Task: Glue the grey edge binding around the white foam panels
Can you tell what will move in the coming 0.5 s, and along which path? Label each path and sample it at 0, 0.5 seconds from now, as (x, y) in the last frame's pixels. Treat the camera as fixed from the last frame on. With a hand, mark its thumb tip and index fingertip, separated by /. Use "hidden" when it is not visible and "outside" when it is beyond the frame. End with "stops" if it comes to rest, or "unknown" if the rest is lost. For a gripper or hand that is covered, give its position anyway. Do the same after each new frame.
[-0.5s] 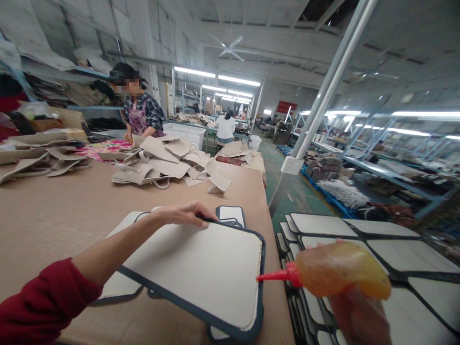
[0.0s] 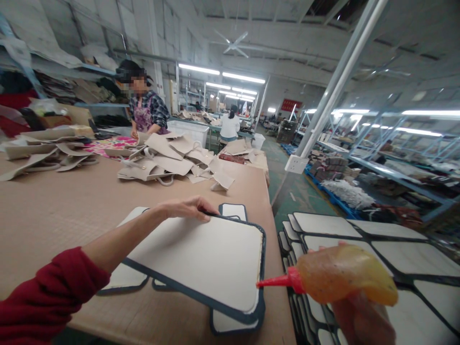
right hand: (350, 280)/(346, 247) (348, 284)/(337, 249)

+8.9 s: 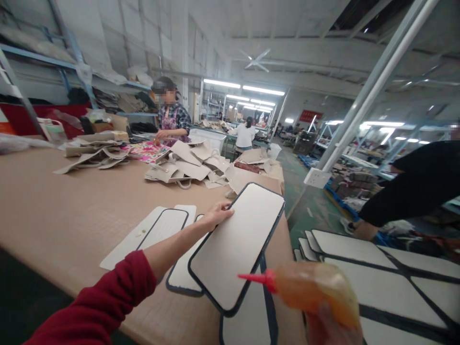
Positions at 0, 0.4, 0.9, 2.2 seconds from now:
amber glue bottle with red nozzle: (312, 289) (323, 266) (332, 260) (240, 262)
white foam panel with grey binding: (238, 243) (248, 267) (253, 283) (209, 240)
left hand: (241, 213)/(240, 210) (255, 232)/(253, 229) (262, 248)/(257, 241) (217, 214)/(219, 213)
right hand: (314, 282)/(324, 267) (325, 271)/(343, 258) (339, 270)/(358, 254) (245, 261)/(264, 248)

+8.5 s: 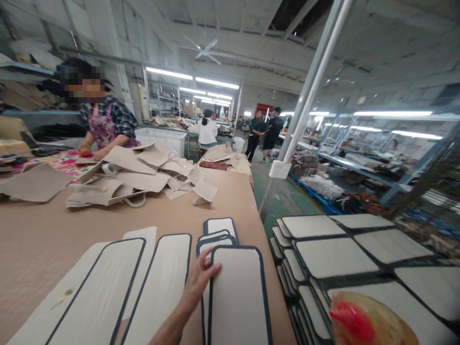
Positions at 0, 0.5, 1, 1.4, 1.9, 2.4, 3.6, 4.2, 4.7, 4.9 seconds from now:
amber glue bottle with red nozzle: hidden (421, 305) (404, 322) (370, 308) (371, 320) (376, 324) (366, 316) (361, 316) (366, 324) (372, 331)
white foam panel with grey binding: (238, 297) (244, 338) outside outside outside outside outside outside (171, 331) (166, 327)
left hand: (221, 264)/(216, 250) (261, 279)/(270, 273) outside outside outside (238, 327)/(249, 328) (239, 301)/(236, 298) (232, 285)/(233, 285) (222, 265)/(223, 269) (218, 256)/(219, 260)

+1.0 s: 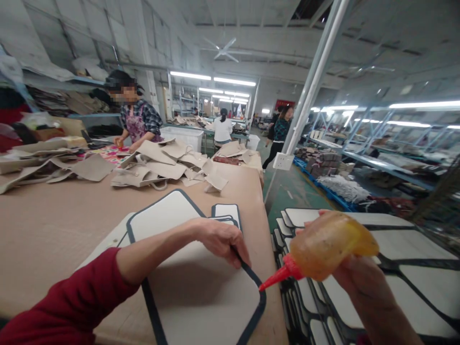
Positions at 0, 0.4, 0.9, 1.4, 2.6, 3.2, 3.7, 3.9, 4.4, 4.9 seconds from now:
amber glue bottle with red nozzle: (328, 245) (312, 243) (302, 240) (310, 247) (312, 251) (317, 261) (316, 261) (318, 265) (316, 266) (300, 260)
white foam panel with grey binding: (193, 278) (186, 279) (181, 272) (178, 264) (182, 264) (182, 257) (180, 250) (177, 247) (177, 257) (178, 256)
left hand: (236, 268)/(250, 278) (231, 274)/(242, 286) (223, 268)/(234, 280) (221, 249)/(229, 254) (224, 235)/(224, 237) (221, 228)/(223, 232) (216, 217)/(218, 223) (214, 211)/(216, 218) (211, 208)/(217, 210) (208, 206)/(213, 207)
right hand: (346, 252)/(325, 214) (327, 247)/(311, 210) (318, 247)/(302, 210) (317, 250)/(315, 217) (316, 254)/(315, 226) (315, 271)/(316, 243) (314, 267)/(321, 242) (317, 267)/(330, 243) (310, 269)/(333, 250) (297, 260)/(321, 244)

